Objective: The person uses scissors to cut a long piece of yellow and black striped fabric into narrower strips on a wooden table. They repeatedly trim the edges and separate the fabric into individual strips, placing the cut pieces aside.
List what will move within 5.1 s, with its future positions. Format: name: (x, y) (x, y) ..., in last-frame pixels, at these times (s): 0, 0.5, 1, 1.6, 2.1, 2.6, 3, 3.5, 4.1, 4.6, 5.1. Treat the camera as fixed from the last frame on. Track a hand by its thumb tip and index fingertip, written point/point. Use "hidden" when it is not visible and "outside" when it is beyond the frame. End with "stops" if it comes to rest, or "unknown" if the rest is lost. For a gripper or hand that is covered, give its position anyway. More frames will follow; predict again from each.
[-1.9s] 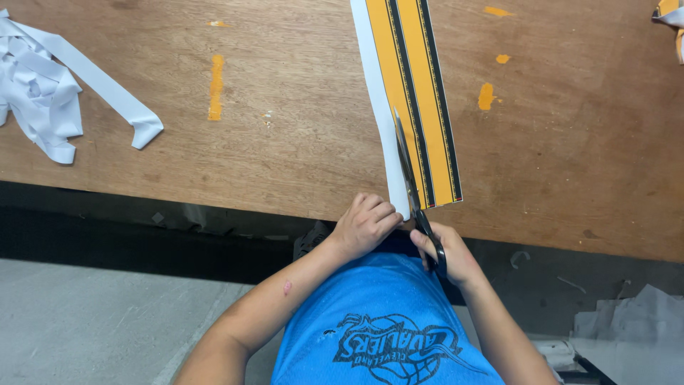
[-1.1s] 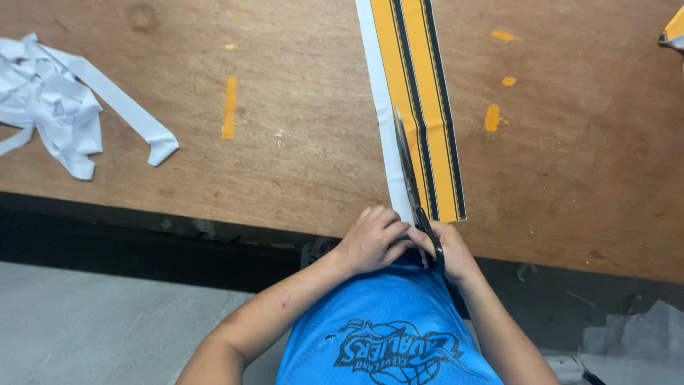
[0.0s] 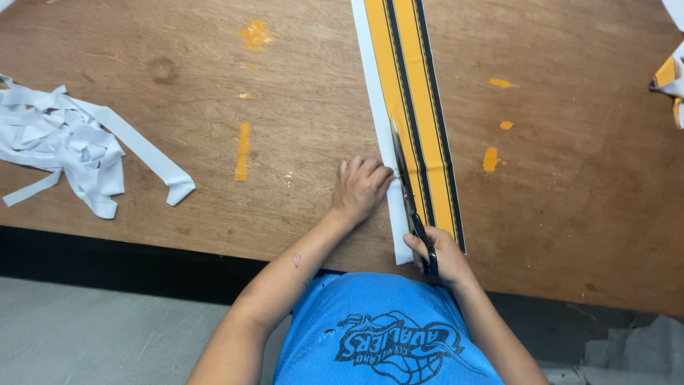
black-handled scissors: (410, 203) (405, 169) (401, 148) (396, 134) (389, 91) (384, 73) (381, 52) (376, 28) (373, 15) outside outside
white fabric edge strip: (379, 118) (381, 106) (377, 102) (375, 100) (378, 97) (373, 93) (375, 92) (374, 88) (370, 73) (371, 88) (370, 90)
left hand: (393, 178)/(389, 173) (392, 178)/(388, 173) (393, 177)/(389, 172) (389, 178)/(385, 172) (393, 177)/(388, 172) (392, 177)/(389, 170) (392, 175)/(389, 170) (391, 174)/(388, 169) (375, 104)/(367, 84) (373, 75)/(363, 38) (372, 72)/(361, 37)
right hand: (405, 235)/(415, 249) (400, 200)/(410, 218) (400, 181)/(408, 199) (389, 164)/(397, 181) (387, 122)/(397, 147) (383, 104)/(393, 132) (375, 84)/(390, 111) (372, 56)/(386, 91) (369, 45)/(383, 78) (374, 10)/(386, 50) (367, 5)/(382, 40)

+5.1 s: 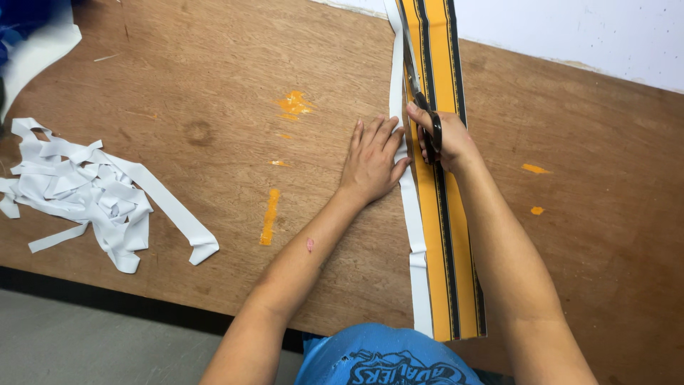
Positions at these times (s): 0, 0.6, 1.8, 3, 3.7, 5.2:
black-handled scissors: (414, 82) (410, 67) (403, 26) (487, 134) (522, 268) (470, 362)
yellow and black striped fabric: (440, 176) (440, 176) (440, 176) (440, 176) (440, 176) (449, 255)
white fabric edge strip: (405, 176) (406, 175) (402, 159) (391, 194) (109, 190) hidden
left hand: (409, 160)/(400, 128) (408, 160)/(400, 126) (407, 156)/(397, 123) (379, 222)/(377, 218) (106, 200)/(51, 194) (443, 321)/(441, 298)
right hand: (409, 106)/(421, 135) (406, 86)/(417, 118) (392, 49)/(408, 80) (465, 186)/(472, 187) (493, 288)/(493, 292) outside

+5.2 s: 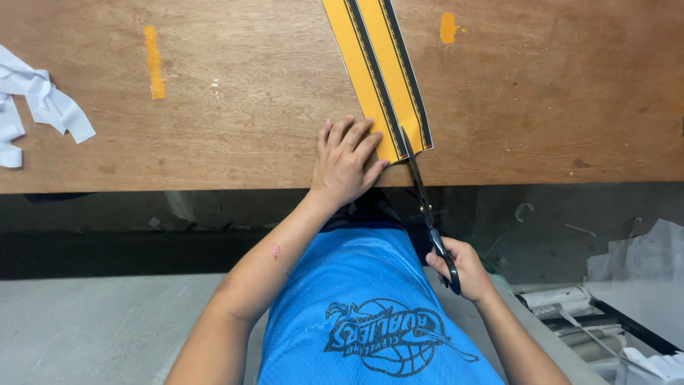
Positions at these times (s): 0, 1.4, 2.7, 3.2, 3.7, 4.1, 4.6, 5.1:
black-handled scissors: (426, 209) (424, 187) (414, 162) (414, 161) (403, 139) (399, 136) (400, 132) (390, 103)
yellow and black striped fabric: (372, 59) (379, 60) (375, 50) (373, 49) (363, 39) (364, 40) (364, 32) (360, 24)
right hand: (427, 256)/(435, 263) (423, 228)/(434, 240) (412, 202)/(421, 214) (409, 203)/(422, 214) (404, 176)/(414, 193) (396, 174)/(407, 190) (401, 168)/(407, 186) (390, 141)/(401, 161)

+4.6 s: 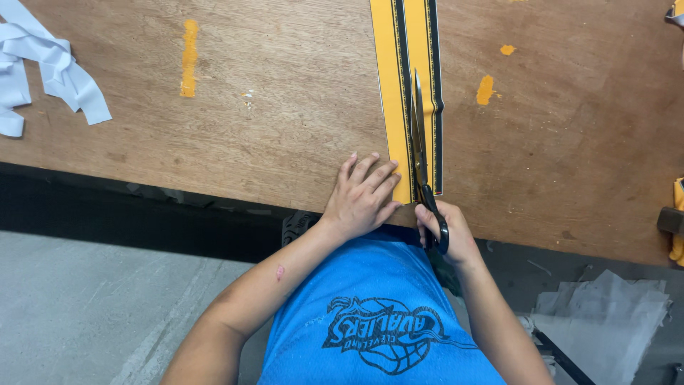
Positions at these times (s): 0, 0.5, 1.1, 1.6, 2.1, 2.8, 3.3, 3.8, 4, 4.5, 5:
black-handled scissors: (422, 171) (419, 143) (418, 146) (416, 110) (418, 110) (413, 78) (414, 43) (412, 36) (414, 32) outside outside
yellow and black striped fabric: (407, 70) (405, 61) (401, 39) (401, 15) (404, 13) (400, 7) (400, 5) (401, 6) (402, 6) (400, 1) outside
left hand: (397, 204)/(397, 175) (394, 203)/(395, 174) (397, 193)/(398, 161) (392, 178)/(393, 141) (393, 173)/(394, 138) stops
right hand: (417, 206)/(419, 222) (412, 179)/(417, 198) (416, 183)/(420, 201) (411, 149)/(415, 170) (410, 152)/(418, 170) (405, 117)/(412, 138) (412, 82)/(416, 112) (400, 79)/(411, 103) (407, 69)/(414, 98) (403, 29)/(413, 65) (406, 15)/(411, 55)

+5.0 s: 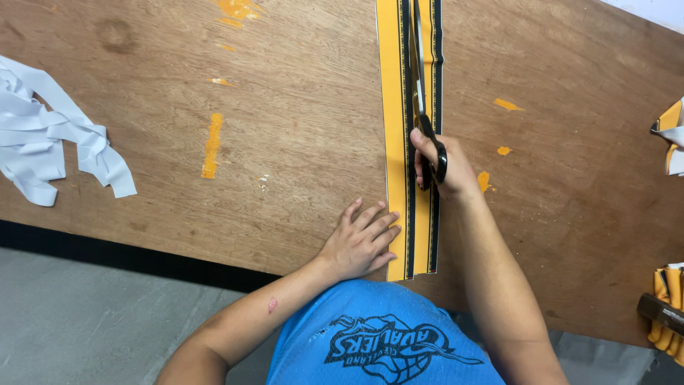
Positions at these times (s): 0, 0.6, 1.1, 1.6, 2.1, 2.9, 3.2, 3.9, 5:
black-handled scissors: (421, 99) (418, 70) (419, 40) (418, 33) (427, 110) (449, 260) (437, 262) (427, 250) (424, 225)
yellow and black striped fabric: (413, 109) (409, 103) (409, 107) (410, 109) (411, 122) (460, 173) (450, 185) (434, 172) (430, 178)
left hand: (394, 258)/(396, 228) (393, 257)/(396, 228) (393, 258)/(395, 229) (393, 259)/(395, 230) (390, 261)/(389, 252) (427, 319)/(430, 308) (424, 234)/(429, 215) (423, 156)/(430, 131) (420, 119)/(429, 78)
right hand: (415, 133)/(418, 160) (404, 107)/(415, 130) (410, 71)/(419, 106) (401, 71)/(416, 99) (421, 143)/(422, 165) (441, 302)/(446, 312) (429, 300)/(440, 313) (420, 293)/(430, 304) (413, 260)/(418, 275)

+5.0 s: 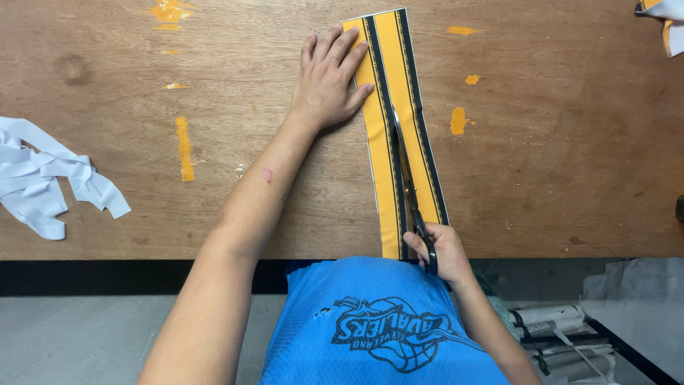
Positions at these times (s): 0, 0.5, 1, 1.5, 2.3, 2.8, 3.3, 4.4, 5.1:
black-handled scissors: (409, 196) (407, 179) (406, 166) (403, 150) (398, 137) (394, 108) (395, 110) (643, 216) (643, 216)
yellow and black striped fabric: (398, 144) (396, 143) (396, 138) (396, 141) (393, 137) (391, 134) (391, 133) (392, 135) (593, 59)
left hand: (370, 86)/(364, 41) (371, 86)/(363, 38) (371, 86)/(362, 37) (370, 88)/(359, 38) (369, 85)/(359, 36) (369, 83)/(356, 29) (370, 83)/(356, 28) outside outside
right hand: (405, 235)/(415, 249) (405, 219)/(414, 234) (400, 211)/(411, 224) (400, 190)/(409, 208) (392, 176)/(401, 194) (390, 148)/(399, 170) (390, 154)/(400, 169) (400, 243)/(405, 230) (643, 191)/(648, 188)

